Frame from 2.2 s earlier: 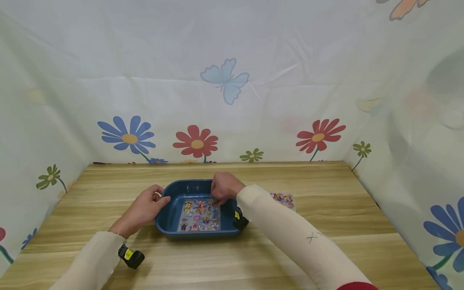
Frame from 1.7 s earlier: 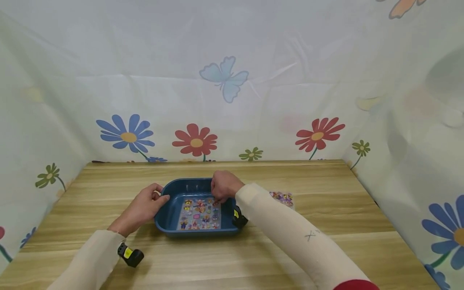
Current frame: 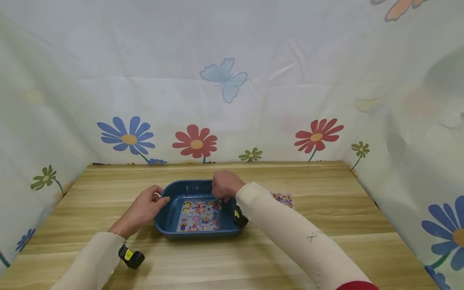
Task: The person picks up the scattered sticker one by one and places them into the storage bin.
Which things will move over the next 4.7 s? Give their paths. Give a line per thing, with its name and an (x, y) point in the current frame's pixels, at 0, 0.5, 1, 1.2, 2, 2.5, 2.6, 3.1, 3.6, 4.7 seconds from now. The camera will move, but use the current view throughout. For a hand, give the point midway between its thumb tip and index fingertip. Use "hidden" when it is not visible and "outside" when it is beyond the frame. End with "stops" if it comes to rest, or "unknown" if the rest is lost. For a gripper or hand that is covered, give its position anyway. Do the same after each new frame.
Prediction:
right hand: (215, 192) (212, 190) (217, 186) (220, 185) (235, 183) (249, 185) (252, 186) (267, 188) (277, 190) (285, 193)

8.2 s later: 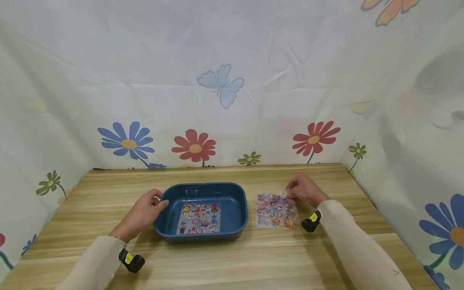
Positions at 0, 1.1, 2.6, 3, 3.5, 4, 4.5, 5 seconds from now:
clear sheet of pastel cartoon stickers: (277, 209) (278, 205) (280, 200) (279, 199) (277, 195) (274, 193) (270, 194) (264, 194)
right hand: (281, 192) (282, 190) (284, 185) (283, 184) (281, 180) (277, 178) (274, 178) (269, 178)

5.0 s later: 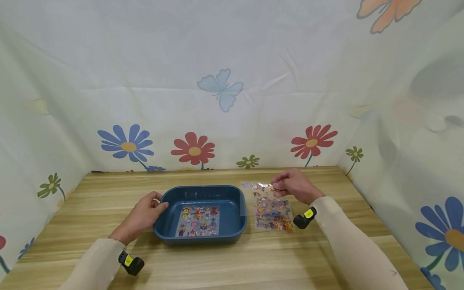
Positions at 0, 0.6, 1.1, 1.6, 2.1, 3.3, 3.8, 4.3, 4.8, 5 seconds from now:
clear sheet of pastel cartoon stickers: (262, 198) (254, 199) (248, 200) (243, 201) (237, 201) (219, 203) (212, 204) (206, 205) (201, 209) (199, 210)
right hand: (268, 183) (261, 183) (256, 183) (252, 183) (246, 184) (229, 185) (223, 186) (219, 187) (214, 190) (212, 192)

